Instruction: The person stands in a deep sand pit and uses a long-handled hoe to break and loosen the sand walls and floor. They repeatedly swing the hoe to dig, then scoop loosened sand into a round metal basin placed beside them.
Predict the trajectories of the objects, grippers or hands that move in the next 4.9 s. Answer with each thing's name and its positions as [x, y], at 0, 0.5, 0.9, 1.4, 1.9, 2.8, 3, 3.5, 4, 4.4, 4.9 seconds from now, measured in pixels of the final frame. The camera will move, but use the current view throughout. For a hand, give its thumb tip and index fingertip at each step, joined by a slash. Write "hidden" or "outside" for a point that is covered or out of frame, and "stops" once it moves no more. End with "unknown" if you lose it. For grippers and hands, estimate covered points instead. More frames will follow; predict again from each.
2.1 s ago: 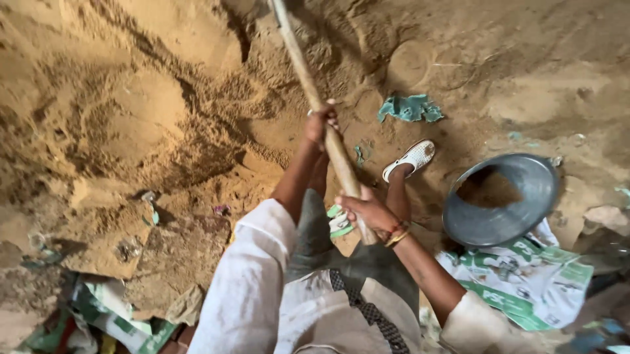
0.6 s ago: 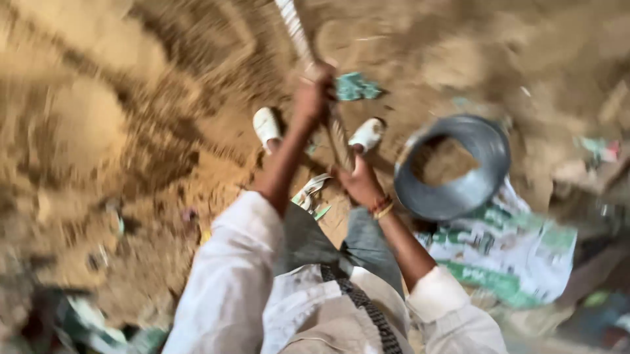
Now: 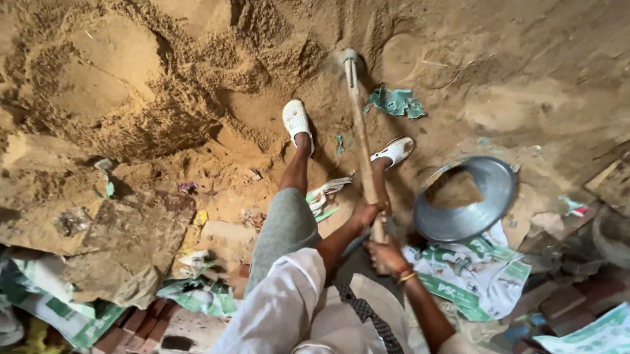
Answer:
long wooden-handled hoe: [361, 133] [371, 133] [423, 205] [422, 196] [329, 91] [347, 164] [365, 170] [439, 257] [446, 114] [390, 74] [357, 139]
left hand: [383, 205]/[383, 208] [381, 139]/[382, 147] [441, 169]/[430, 168] [415, 171]/[409, 174] [349, 118]/[349, 121] [375, 175]/[377, 182] [371, 153]/[375, 164] [454, 248]/[456, 251] [465, 116]/[463, 126] [403, 108]/[397, 122] [384, 203]/[385, 209]
right hand: [367, 243]/[369, 245] [374, 191]/[372, 193] [426, 336]/[431, 320] [446, 312]/[455, 301] [358, 188]/[366, 174] [372, 217]/[371, 212] [397, 235]/[396, 226] outside [424, 259]/[426, 244] [385, 160]/[400, 147] [369, 238]/[374, 233]

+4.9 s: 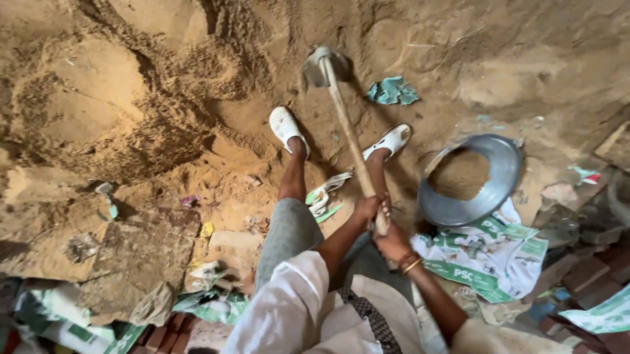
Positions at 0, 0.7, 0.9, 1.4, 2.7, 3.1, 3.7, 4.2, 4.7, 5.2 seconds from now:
long wooden-handled hoe: [349, 133] [391, 154] [407, 172] [442, 196] [353, 94] [377, 84] [454, 239] [394, 149] [140, 84] [99, 68]
left hand: [385, 193]/[387, 199] [383, 128]/[383, 136] [394, 123]/[391, 133] [463, 179]/[458, 186] [371, 173]/[366, 177] [391, 104]/[387, 111] [471, 201]/[463, 207] [370, 107]/[375, 109] [226, 126]/[229, 128] [189, 90]/[190, 104]
right hand: [373, 230]/[378, 224] [430, 248]/[423, 244] [453, 313]/[447, 293] [445, 324]/[452, 310] [345, 208]/[348, 206] [378, 165]/[377, 162] outside/[483, 350] [462, 268]/[462, 249] [288, 266]/[279, 229] [274, 213]/[275, 187]

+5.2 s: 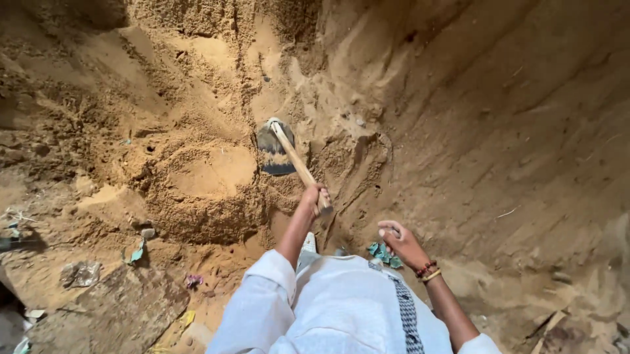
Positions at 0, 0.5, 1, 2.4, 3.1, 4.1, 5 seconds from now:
long wooden-handled hoe: [294, 157] [296, 161] [303, 162] [292, 153] [295, 119] [320, 60] outside
left hand: [324, 183]/[323, 189] [325, 185]/[324, 188] [331, 185]/[332, 190] [337, 180]/[342, 185] [320, 137]/[326, 140] [258, 132]/[256, 123] [264, 27]/[255, 34]
right hand: [381, 233]/[378, 227] [350, 196]/[345, 192] [381, 193]/[373, 190] [327, 202]/[333, 182] [316, 143]/[322, 135] [354, 36]/[337, 48] outside

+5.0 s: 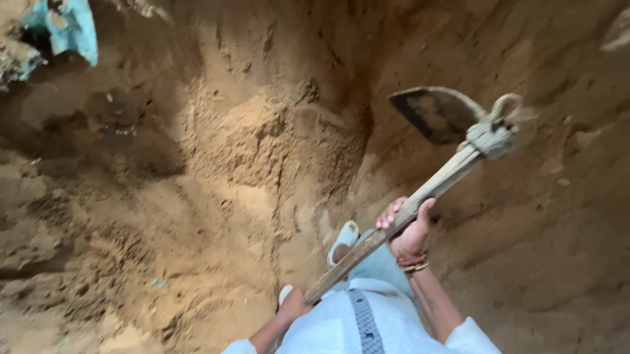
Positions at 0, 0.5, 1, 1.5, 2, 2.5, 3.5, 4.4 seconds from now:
long wooden-handled hoe: [408, 209] [442, 107] [422, 36] outside outside [417, 34] [373, 46] [369, 44]
left hand: [321, 306]/[311, 297] [334, 218]/[324, 213] [322, 152]/[318, 145] [354, 100]/[351, 102] [422, 37]/[416, 48] [396, 117]/[388, 127] [373, 117]/[358, 125] [364, 117]/[355, 127]
right hand: [435, 203]/[398, 209] [481, 78]/[441, 92] outside/[412, 11] outside outside outside/[415, 19] [364, 57]/[362, 62] [364, 62]/[359, 66]

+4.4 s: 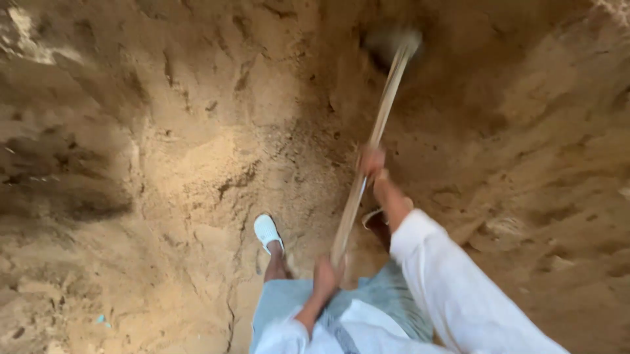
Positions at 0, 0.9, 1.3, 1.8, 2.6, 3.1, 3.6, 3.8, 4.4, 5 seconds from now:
long wooden-handled hoe: [376, 138] [393, 99] [362, 156] [399, 30] [451, 73] [398, 167] [462, 89] [443, 82] [371, 168] [343, 183]
left hand: [345, 258]/[333, 257] [349, 228]/[337, 236] [335, 271]/[323, 270] [351, 183]/[340, 181] [378, 226]/[367, 224] [356, 266]/[346, 260] [374, 224]/[360, 225] [368, 211]/[353, 211] [339, 278]/[328, 275] [350, 289]/[342, 298]
right hand: [365, 145]/[358, 148] [374, 113]/[371, 116] [347, 166]/[349, 166] [373, 47]/[379, 47] [414, 104]/[419, 105] [387, 163]/[388, 167] [422, 114]/[426, 119] [411, 97]/[414, 100] [354, 179]/[353, 182] [331, 204]/[334, 205]

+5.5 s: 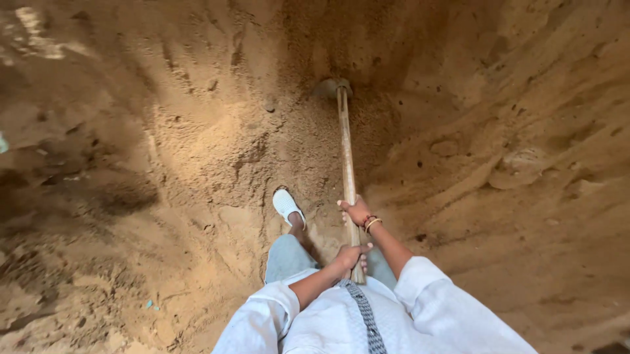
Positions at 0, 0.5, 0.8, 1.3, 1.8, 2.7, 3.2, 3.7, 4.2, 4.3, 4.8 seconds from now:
long wooden-handled hoe: [348, 169] [342, 177] [345, 191] [340, 226] [345, 238] [349, 270] [362, 334] [362, 351] outside outside outside
left hand: [371, 245]/[363, 253] [354, 235]/[346, 237] [349, 238]/[352, 244] [355, 267]/[354, 269] [364, 273]/[357, 280] [371, 316]/[371, 319] outside outside outside outside outside
right hand: [337, 201]/[342, 205] [392, 252]/[390, 249] [429, 290]/[426, 286] [411, 318]/[408, 313] [354, 321]/[362, 304] [364, 337]/[370, 327] outside outside outside outside outside

